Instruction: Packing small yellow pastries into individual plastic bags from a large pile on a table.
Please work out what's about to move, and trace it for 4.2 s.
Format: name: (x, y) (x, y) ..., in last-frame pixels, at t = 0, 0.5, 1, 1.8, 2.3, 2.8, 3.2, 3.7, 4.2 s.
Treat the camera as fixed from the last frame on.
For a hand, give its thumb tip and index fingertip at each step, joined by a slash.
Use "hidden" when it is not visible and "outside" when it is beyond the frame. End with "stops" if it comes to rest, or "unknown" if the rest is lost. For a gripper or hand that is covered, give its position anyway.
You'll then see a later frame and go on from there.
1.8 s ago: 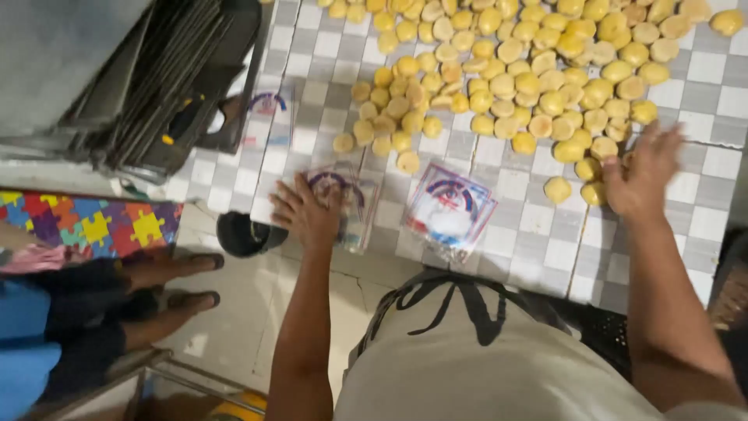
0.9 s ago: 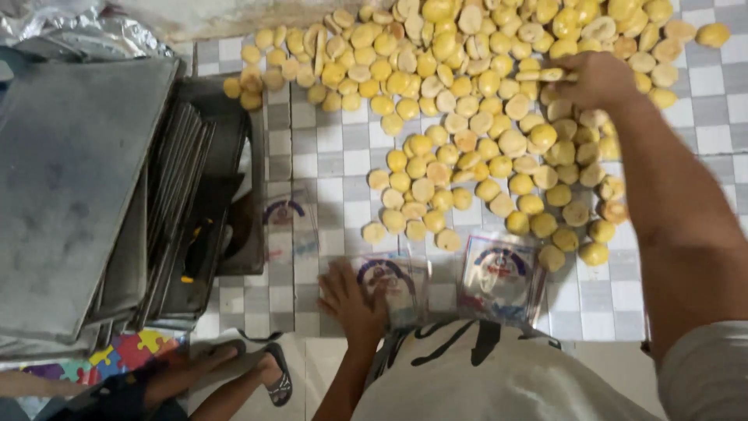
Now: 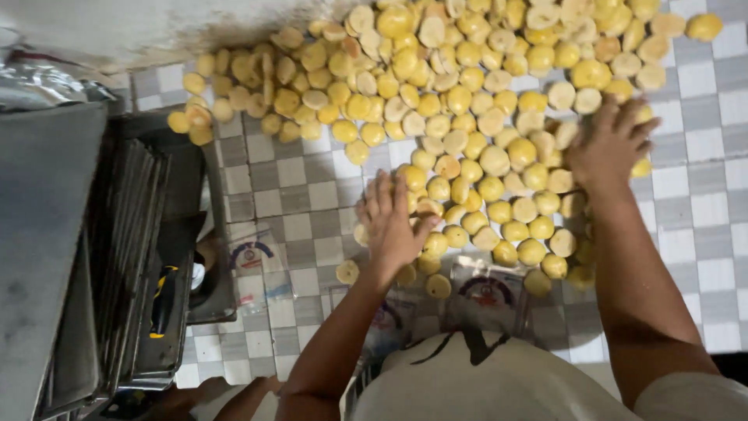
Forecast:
pile of yellow pastries: (479, 134) (491, 144) (489, 150) (490, 151) (498, 147) (499, 145) (476, 144) (467, 140) (455, 136)
left hand: (439, 214)/(398, 172) (492, 149)/(481, 103) (505, 184)/(505, 132) (460, 121)/(470, 81) (482, 102)/(472, 45) (430, 46)/(375, 3) (435, 95)/(433, 39) (342, 71)/(308, 50) (203, 93)/(173, 98)
right hand: (585, 128)/(616, 90) (499, 125)/(508, 88) (506, 115)/(530, 55) (468, 146)/(452, 109) (566, 60)/outside (574, 9)/outside (498, 32)/outside (420, 64)/(423, 18) (377, 108)/(382, 59)

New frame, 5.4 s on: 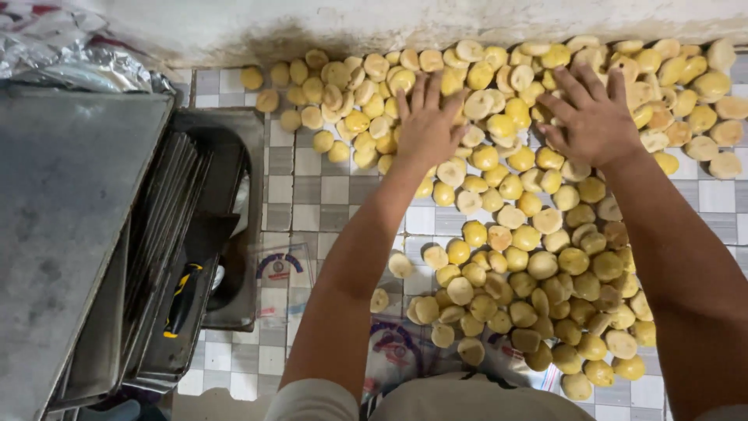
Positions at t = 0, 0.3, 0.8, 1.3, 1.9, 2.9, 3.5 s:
pile of yellow pastries: (514, 187) (523, 191) (539, 236) (564, 310) (583, 301) (584, 283) (584, 283)
left hand: (470, 126)/(467, 87) (469, 123)/(466, 80) (461, 216)/(464, 182) outside/(496, 390) (523, 358)/(516, 340) (519, 357)/(521, 340) (522, 354)/(517, 354)
right hand: (540, 128)/(539, 94) (519, 155)/(514, 102) (607, 225)/(616, 187) (519, 401)/(516, 357) (586, 351)/(578, 331) (573, 372)/(582, 340) (551, 360)/(548, 345)

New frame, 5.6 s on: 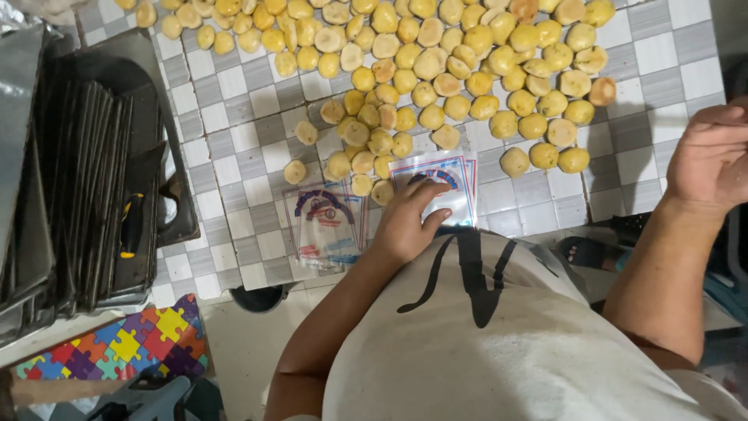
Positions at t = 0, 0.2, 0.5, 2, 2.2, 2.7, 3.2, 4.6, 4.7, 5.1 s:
printed clear plastic bag: hidden hidden hidden (692, 137) (666, 131) (684, 124) hidden hidden hidden hidden
round yellow pastry: (514, 161) (514, 161) (514, 161) (514, 161) (514, 161) (514, 161) (514, 161) (470, 164) (460, 167) (461, 193)
left hand: (446, 209)/(449, 187) (435, 201)/(436, 175) (429, 204)/(421, 159) (432, 187)/(417, 199) (428, 193)/(418, 196) (428, 192)/(427, 202) (442, 191)/(444, 179) (442, 174)/(437, 167) (440, 172)/(440, 166) (423, 168)/(432, 163)
right hand: outside outside outside (706, 123)/(699, 127) (686, 135)/(717, 123) (625, 137)/(681, 98) (454, 195)/(456, 192) (477, 170)/(479, 158) (466, 178)/(465, 166) (448, 149)/(441, 126)

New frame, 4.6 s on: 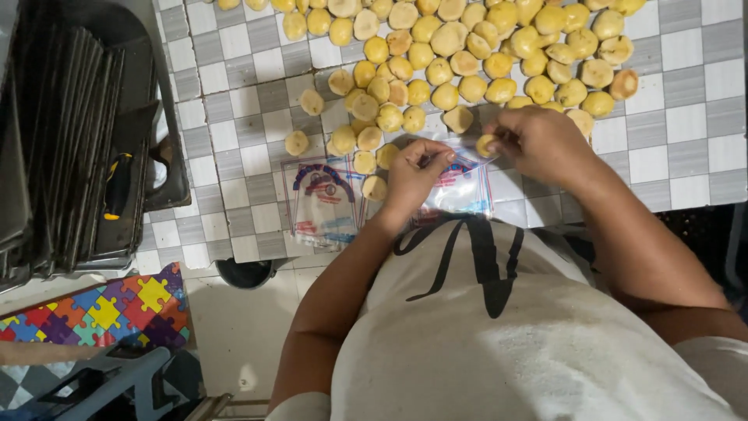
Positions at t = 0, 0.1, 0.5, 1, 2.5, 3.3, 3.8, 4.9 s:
printed clear plastic bag: (456, 179) (457, 180) (450, 181) (449, 180) (452, 185) (451, 183) (448, 183) (452, 158)
round yellow pastry: (486, 145) (475, 147) (472, 176) (470, 177) (474, 183) (476, 189) (473, 182) (481, 178)
round yellow pastry: hidden hidden hidden (488, 111) (446, 186) (450, 196) (449, 194) (456, 183)
round yellow pastry: hidden hidden hidden hidden hidden (471, 133) (426, 200) (434, 183)
left hand: (455, 154)/(451, 146) (454, 151)/(454, 145) (435, 146)/(444, 143) (436, 149)/(449, 143) (432, 147)/(449, 149) (445, 162)/(451, 142) (443, 158)/(449, 129) (455, 157)/(440, 132)
right hand: (493, 151)/(497, 139) (481, 159)/(481, 146) (463, 128)/(458, 104) (483, 123)/(474, 97) (457, 157)/(439, 150) (476, 154)/(461, 134) (488, 163)/(454, 107) (448, 179)/(450, 145)

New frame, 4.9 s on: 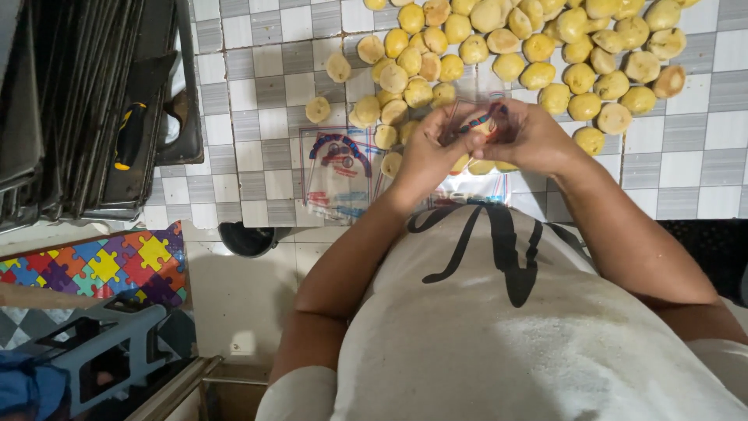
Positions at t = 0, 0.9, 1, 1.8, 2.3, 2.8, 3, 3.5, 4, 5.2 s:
printed clear plastic bag: (479, 138) (484, 141) (483, 141) (483, 142) (482, 150) (483, 146) (480, 148) (477, 154) (487, 135) (505, 126)
round yellow pastry: (506, 163) (504, 166) (498, 159) (499, 165) (501, 171) (501, 171) (501, 173) (502, 173) (513, 158) (529, 149)
round yellow pastry: (480, 165) (477, 165) (473, 161) (475, 166) (476, 169) (476, 170) (476, 171) (476, 176) (486, 160) (500, 146)
round yellow pastry: (457, 163) (454, 164) (452, 160) (455, 164) (452, 169) (451, 169) (451, 171) (451, 178) (460, 160) (473, 145)
round yellow pastry: (482, 125) (501, 138) (502, 137) (503, 143) (505, 146) (505, 146) (503, 147) (499, 147) (511, 128) hidden
round yellow pastry: hidden hidden hidden (502, 104) (478, 144) (477, 144) (476, 146) (470, 152) (481, 138) hidden
round yellow pastry: (588, 141) (588, 141) (588, 141) (588, 141) (588, 141) (551, 171) (550, 85) (446, 133) (460, 134) hidden
left hand: (484, 136)/(470, 109) (468, 126)/(472, 126) (465, 128)/(469, 126) (475, 139)/(473, 134) (465, 132)/(470, 125) (461, 130)/(467, 121) (461, 133)/(467, 124) (464, 134)/(467, 124) (464, 116)/(471, 112) (485, 119)/(488, 99)
right hand: (473, 160)/(479, 124) (496, 142)/(496, 108) (537, 127)/(540, 105) (510, 111)/(489, 98) (499, 114)/(489, 105) (546, 170)/(557, 160) (547, 102)/(545, 83) (458, 123)/(454, 119) (483, 164)/(478, 115) (495, 120)/(498, 95)

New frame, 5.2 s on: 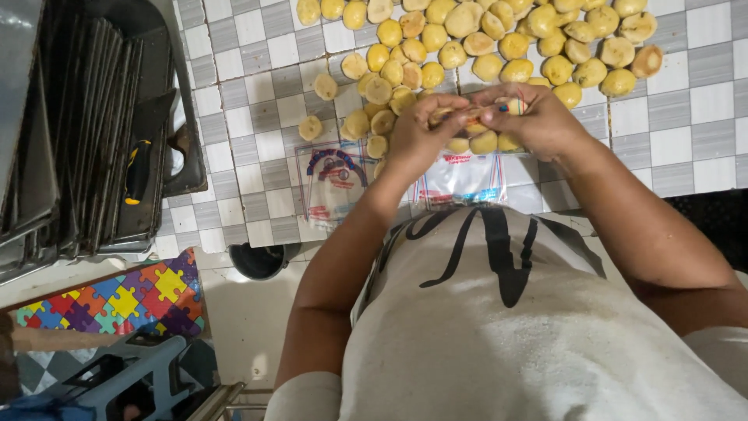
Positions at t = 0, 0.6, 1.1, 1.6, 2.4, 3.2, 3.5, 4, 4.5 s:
printed clear plastic bag: (485, 123) (500, 147) (472, 177) (463, 188) (647, 143) (729, 109) (730, 107) (719, 114) (713, 115)
left hand: (465, 118)/(466, 99) (468, 140)/(474, 133) (448, 199)/(460, 195) (452, 189)/(460, 186) (636, 115)/(627, 117) (704, 75)/(696, 64) (690, 114)/(688, 54) (706, 126)/(733, 85) (699, 130)/(715, 109)
right hand: (474, 118)/(475, 94) (496, 166)/(479, 130) (480, 219)/(473, 166) (469, 207)/(466, 183) (669, 99)/(675, 95) (676, 164)/(702, 106) (737, 140)/outside (708, 162)/(736, 97) (736, 118)/outside

